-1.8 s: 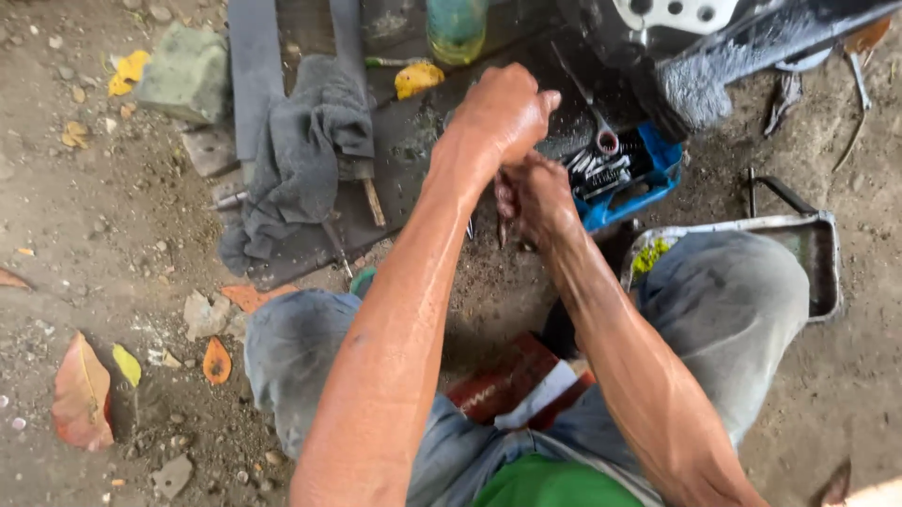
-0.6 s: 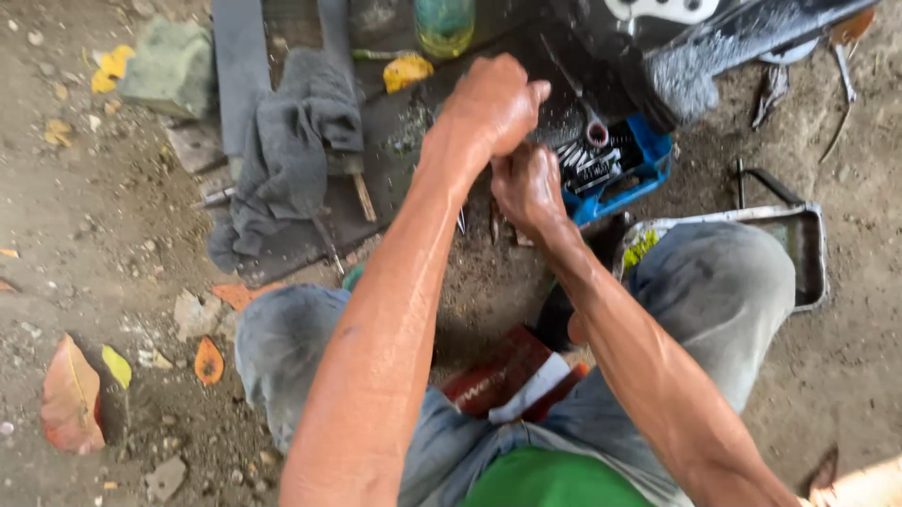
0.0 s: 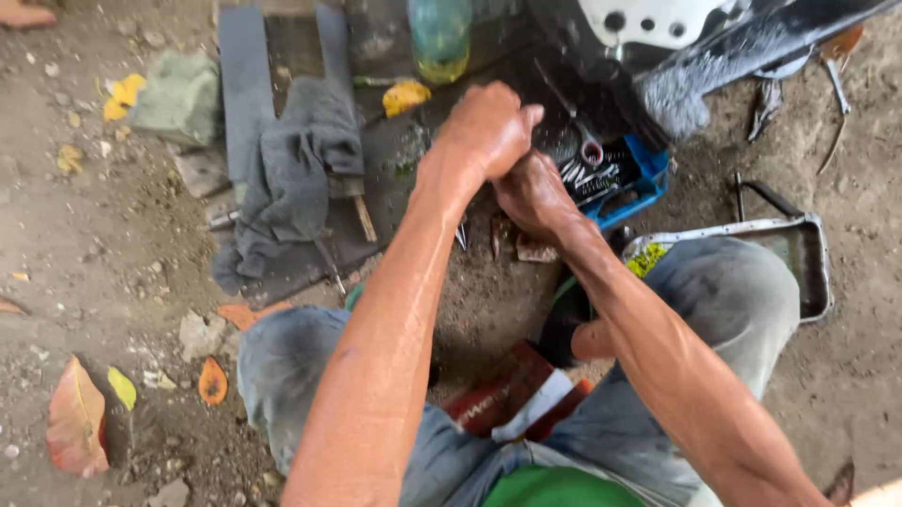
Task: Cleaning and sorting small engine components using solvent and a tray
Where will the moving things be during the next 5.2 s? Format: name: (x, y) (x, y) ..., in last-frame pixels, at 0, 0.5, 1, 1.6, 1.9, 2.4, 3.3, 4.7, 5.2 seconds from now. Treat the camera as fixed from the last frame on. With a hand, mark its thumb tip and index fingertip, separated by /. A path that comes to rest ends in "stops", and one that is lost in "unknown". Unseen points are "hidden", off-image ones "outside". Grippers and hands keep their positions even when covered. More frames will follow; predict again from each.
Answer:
small metal wrench: hidden (488, 181) (487, 190) (496, 182) (499, 189) (461, 192) (478, 191) (486, 192) (488, 197)
left hand: (534, 109)/(508, 134) (531, 106)/(510, 143) (529, 116)/(507, 137) (521, 110)/(504, 141) (526, 103)/(497, 145) (502, 98)/(482, 146) (526, 107)/(495, 152) stops
right hand: (502, 173)/(501, 181) (497, 188)/(487, 191) (489, 198)/(480, 218) (497, 192)/(486, 194) (502, 216)/(500, 191) (473, 218)/(459, 192) (488, 190)/(484, 179) (496, 201)/(486, 183) (496, 207)/(487, 194)

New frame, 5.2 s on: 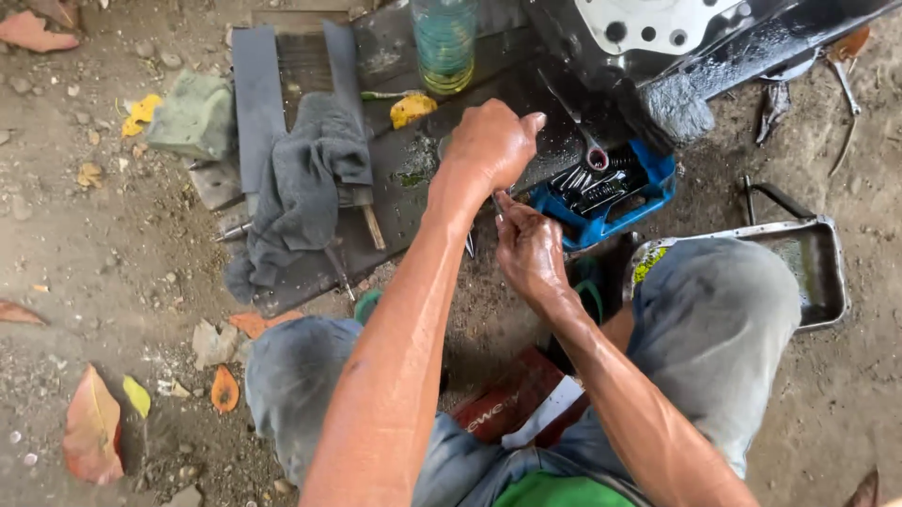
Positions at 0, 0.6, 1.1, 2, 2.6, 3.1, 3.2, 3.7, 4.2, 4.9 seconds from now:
left hand: (534, 120)/(508, 164) (532, 120)/(507, 166) (534, 119)/(510, 157) (532, 114)/(509, 161) (541, 125)/(518, 144) (543, 127)/(519, 151) (541, 127)/(520, 149) (534, 119)/(507, 160) (541, 128)/(516, 153) (536, 125)/(514, 154)
right hand: (506, 214)/(497, 201) (505, 209)/(496, 198) (505, 203)/(491, 196) (503, 195)/(500, 205) (500, 191)/(506, 203) (497, 209)/(488, 208) (497, 202)/(490, 203) (507, 202)/(499, 198) (501, 210)/(495, 221) (492, 204)/(484, 211)

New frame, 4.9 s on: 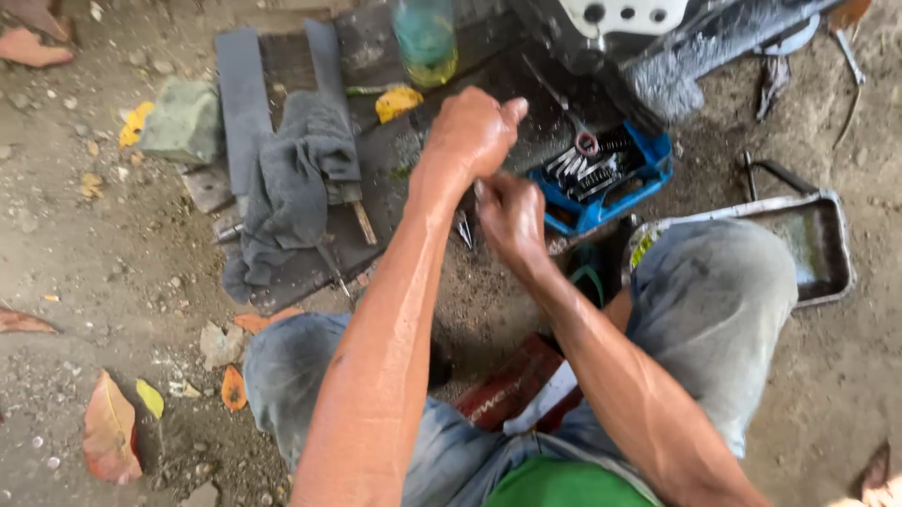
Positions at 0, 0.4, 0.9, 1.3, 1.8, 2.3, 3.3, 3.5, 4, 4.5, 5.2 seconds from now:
small metal wrench: (479, 189) (485, 189) (485, 191) (490, 188) (489, 184) (490, 191) (484, 195) (490, 200) (482, 194) (499, 198) (483, 189)
left hand: (520, 111)/(501, 141) (522, 109)/(502, 133) (528, 113)/(505, 134) (524, 108)/(498, 145) (530, 115)/(502, 137) (529, 112)/(501, 136) (530, 121)/(502, 145) (530, 119)/(504, 142) (518, 109)/(496, 131) (506, 90)/(480, 131) (528, 110)/(493, 136)
right hand: (482, 192)/(474, 200) (484, 185)/(480, 194) (485, 191)/(478, 205) (493, 190)/(486, 191) (493, 197)/(494, 218) (491, 195)/(493, 211) (495, 188)/(490, 192) (494, 195)/(491, 195) (487, 204)/(484, 191) (509, 211)/(507, 192) (489, 198)/(480, 189)

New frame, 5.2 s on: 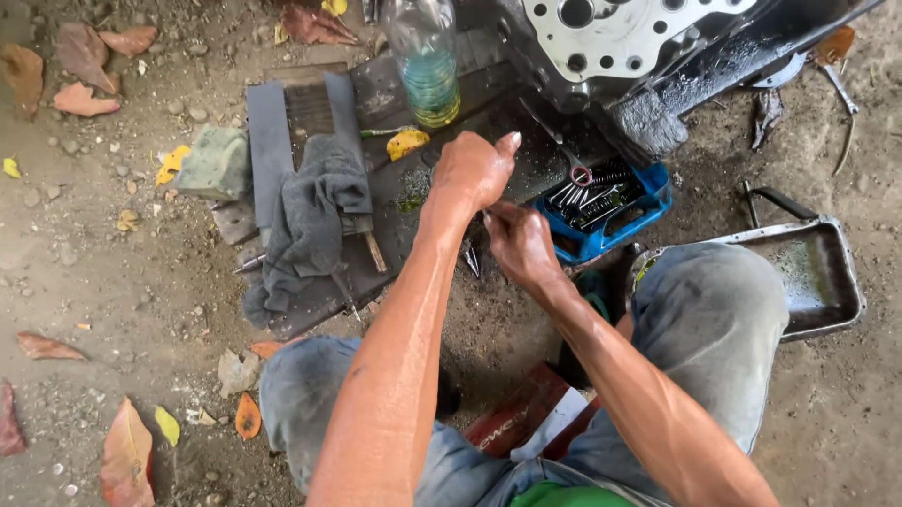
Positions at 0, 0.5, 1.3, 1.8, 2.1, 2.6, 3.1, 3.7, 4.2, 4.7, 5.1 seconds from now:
right hand: (489, 224)/(480, 216) (494, 209)/(503, 229) (499, 229)/(492, 219) (498, 212)/(507, 231) (499, 216)/(509, 235) (499, 211)/(509, 227) (499, 221)/(500, 229) (493, 226)/(489, 231) (495, 215)/(492, 226) (491, 238)/(483, 226) (501, 240)/(495, 220)

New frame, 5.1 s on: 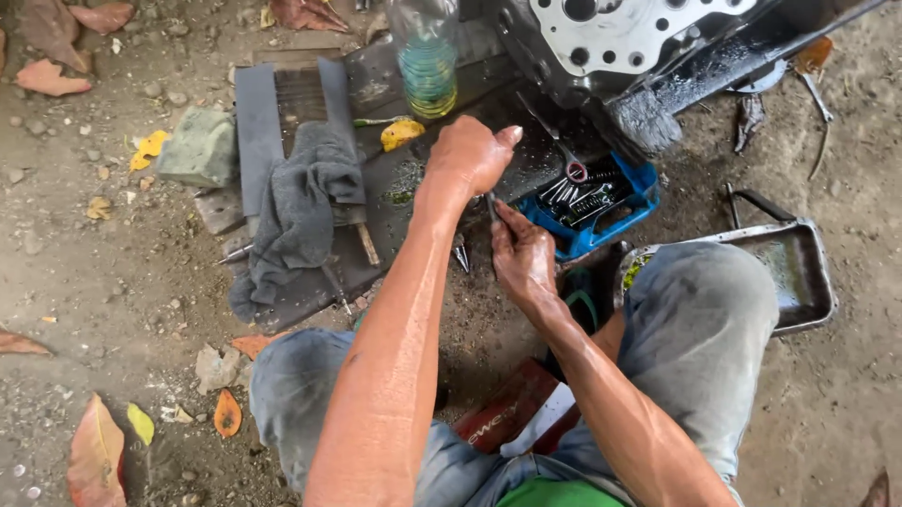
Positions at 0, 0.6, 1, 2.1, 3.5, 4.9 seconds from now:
small metal wrench: (492, 207) (480, 208) (479, 211) (477, 208) hidden (498, 184)
right hand: (496, 232)/(491, 212) (483, 211)/(479, 216) (488, 213)/(481, 204) (481, 213)/(470, 206) (493, 210)/(498, 217) (508, 195)/(501, 179)

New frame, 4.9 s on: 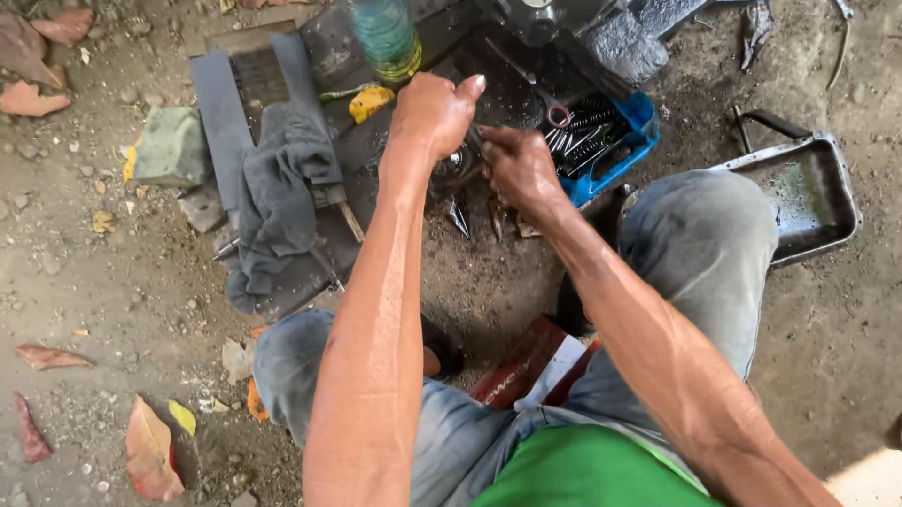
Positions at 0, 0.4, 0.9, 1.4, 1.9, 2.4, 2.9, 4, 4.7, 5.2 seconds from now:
small metal wrench: (476, 142) (467, 166) (455, 156) (463, 171) (466, 168) (461, 170) (464, 171) (477, 162) (463, 174) (459, 167)
left hand: (473, 83)/(458, 127) (476, 86)/(459, 129) (480, 85)/(462, 122) (479, 88)/(464, 125) (483, 92)/(460, 125) (489, 95)/(469, 121) (488, 100)/(467, 123) (487, 90)/(453, 141) (472, 82)/(462, 143) (446, 144)/(438, 130)
right hand: (487, 152)/(479, 137) (473, 188)/(468, 156) (468, 171)/(456, 172) (471, 182)/(462, 167) (473, 186)/(458, 173) (460, 176)/(452, 178) (466, 188)/(458, 186) (490, 186)/(486, 168) (472, 186)/(463, 167) (469, 188)/(461, 165)

